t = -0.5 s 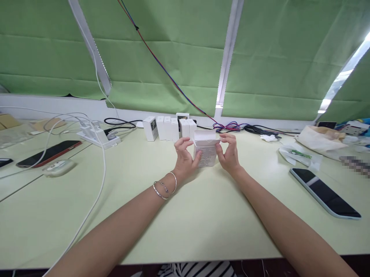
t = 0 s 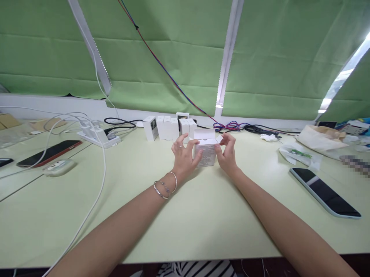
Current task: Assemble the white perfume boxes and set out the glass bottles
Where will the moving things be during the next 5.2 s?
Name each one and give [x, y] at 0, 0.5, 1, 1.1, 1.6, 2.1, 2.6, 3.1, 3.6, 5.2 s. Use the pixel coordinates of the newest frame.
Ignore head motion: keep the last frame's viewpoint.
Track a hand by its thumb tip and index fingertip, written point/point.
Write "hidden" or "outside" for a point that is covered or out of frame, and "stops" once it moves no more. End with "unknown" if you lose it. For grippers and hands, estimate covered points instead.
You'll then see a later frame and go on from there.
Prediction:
white perfume box with printed back: [206, 152] [205, 152] [205, 153] [205, 153] [205, 153] [205, 153] [216, 140] [199, 132] stops
left hand: [201, 150]/[198, 143] [199, 150]/[199, 143] [199, 148]/[193, 138] [196, 146]/[194, 140] [195, 145]/[195, 143] [196, 146]/[198, 144] [186, 150]/[178, 141] [152, 133]/[149, 134] [150, 126]/[154, 128] [191, 168]/[196, 157]
right hand: [216, 145]/[221, 136] [215, 143]/[214, 140] [216, 140]/[212, 140] [216, 140]/[212, 140] [215, 140]/[211, 143] [211, 149]/[211, 144] [214, 142]/[228, 133] [195, 137]/[200, 133] [185, 141]/[198, 132] unknown

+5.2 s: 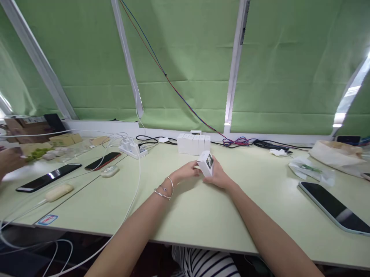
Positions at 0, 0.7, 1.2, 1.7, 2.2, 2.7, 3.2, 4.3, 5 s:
white perfume box with dark green floral picture: hidden [207, 164] [209, 170] [208, 172] [206, 174] [204, 176] [227, 174] [233, 178] [233, 178]
round glass perfume bottle, greenish: hidden hidden hidden hidden hidden hidden [183, 163] [174, 164] [173, 165]
left hand: [204, 174]/[208, 166] [199, 157]/[202, 158] [200, 168]/[202, 167] [199, 176]/[201, 177] [196, 175]/[199, 173] [198, 178]/[201, 176] [178, 163]/[177, 164] [175, 169]/[175, 165] [175, 169]/[175, 165]

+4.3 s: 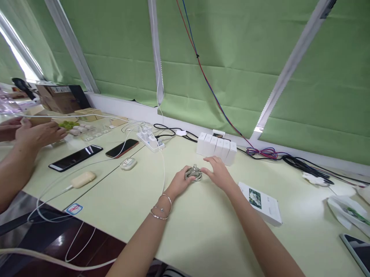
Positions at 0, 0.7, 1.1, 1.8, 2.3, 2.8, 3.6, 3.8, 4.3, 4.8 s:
white perfume box with dark green floral picture: [259, 202] [259, 202] [259, 202] [259, 202] [259, 202] [249, 199] [238, 209] [236, 209] [243, 208] [254, 194]
round glass perfume bottle, greenish: [195, 174] [194, 173] [190, 169] [180, 153] [183, 148] stops
white cardboard box liner: hidden hidden hidden hidden hidden hidden hidden [218, 201] [196, 187] [189, 184]
small clear bottle cap: hidden [206, 176] [206, 176] [188, 160] [182, 155] stops
left hand: [195, 177]/[195, 171] [193, 176]/[194, 169] [188, 171]/[187, 162] [179, 154]/[178, 148] [177, 149]/[174, 139] [223, 194]/[228, 195] [233, 225]/[235, 216] [229, 220]/[227, 202] [194, 190]/[188, 170] [205, 197]/[201, 176]
right hand: [201, 171]/[201, 164] [207, 144]/[207, 146] [209, 182]/[207, 172] [190, 168]/[188, 168] [184, 161]/[185, 153] [252, 213]/[251, 188] [232, 221]/[236, 194] [234, 223]/[236, 195] [248, 223]/[246, 196] [259, 202]/[259, 196]

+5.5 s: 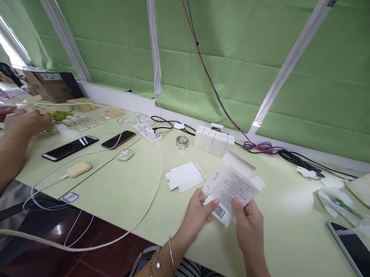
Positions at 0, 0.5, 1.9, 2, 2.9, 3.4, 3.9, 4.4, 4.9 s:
white perfume box with dark green floral picture: [232, 189] [185, 176] [163, 157] stops
white perfume box with orange floral picture: [199, 137] [199, 137] [203, 145] [216, 162] [224, 199] [230, 194] [223, 200] [269, 208] [295, 213]
left hand: [219, 198]/[211, 189] [164, 190]/[170, 190] [146, 180]/[141, 171] [149, 181]/[146, 171] [228, 201]/[220, 174] [218, 192]/[221, 195] [215, 209]/[219, 211] [215, 205]/[216, 203] [207, 205]/[209, 203]
right hand: [237, 197]/[235, 191] [188, 191]/[186, 178] [208, 153]/[207, 133] [217, 168]/[214, 145] [224, 217]/[224, 183] [224, 211]/[231, 181] [224, 220]/[223, 186] [272, 227]/[267, 194] [242, 223]/[232, 194]

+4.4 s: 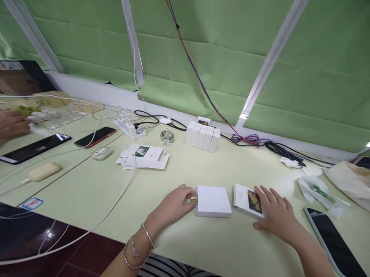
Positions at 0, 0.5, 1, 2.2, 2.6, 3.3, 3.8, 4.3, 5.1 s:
white perfume box with orange floral picture: [250, 202] [273, 206] stops
round glass perfume bottle with gold nozzle: [194, 199] [200, 202] [192, 202] [193, 201] [193, 202] [188, 165] [186, 148] [179, 140] [179, 140]
white cardboard box liner: [213, 201] [218, 202] [237, 202] [237, 202] [237, 202] [237, 202] [237, 202] [237, 202] [172, 207]
small gold nozzle collar: hidden [186, 199] [176, 198] [158, 204] [165, 193] hidden hidden [181, 152] [181, 151]
left hand: [195, 203]/[197, 200] [187, 203]/[190, 200] [176, 199]/[177, 199] [173, 163]/[178, 160] [164, 190]/[166, 192] [185, 149]/[190, 143] [155, 210]/[160, 198] [158, 212]/[164, 199] [182, 220]/[182, 196]
right hand: [253, 219]/[249, 188] [222, 219]/[215, 189] [192, 212]/[187, 191] [193, 209]/[190, 188] [192, 208]/[190, 189] unknown

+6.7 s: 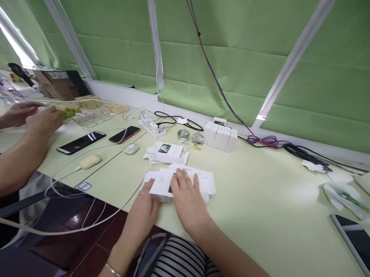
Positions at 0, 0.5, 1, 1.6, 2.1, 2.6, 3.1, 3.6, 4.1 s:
white perfume box with orange floral picture: [179, 182] [156, 178] [153, 177] stops
white perfume box with light green floral picture: [208, 133] [208, 133] [207, 133] [234, 170] [226, 194] [229, 197] [231, 196] [233, 198] [232, 200]
left hand: [157, 198]/[159, 181] [150, 181]/[152, 172] [156, 184]/[157, 176] [155, 183]/[155, 175] [229, 214]/[225, 176] [225, 194]/[227, 193] [224, 202]/[230, 198] unknown
right hand: [180, 190]/[170, 177] [151, 188]/[153, 173] [204, 132]/[207, 120] [235, 172]/[226, 149] [227, 208]/[227, 175] [236, 213]/[232, 186] [236, 212]/[235, 185] [239, 214]/[237, 186] [239, 216]/[234, 188]

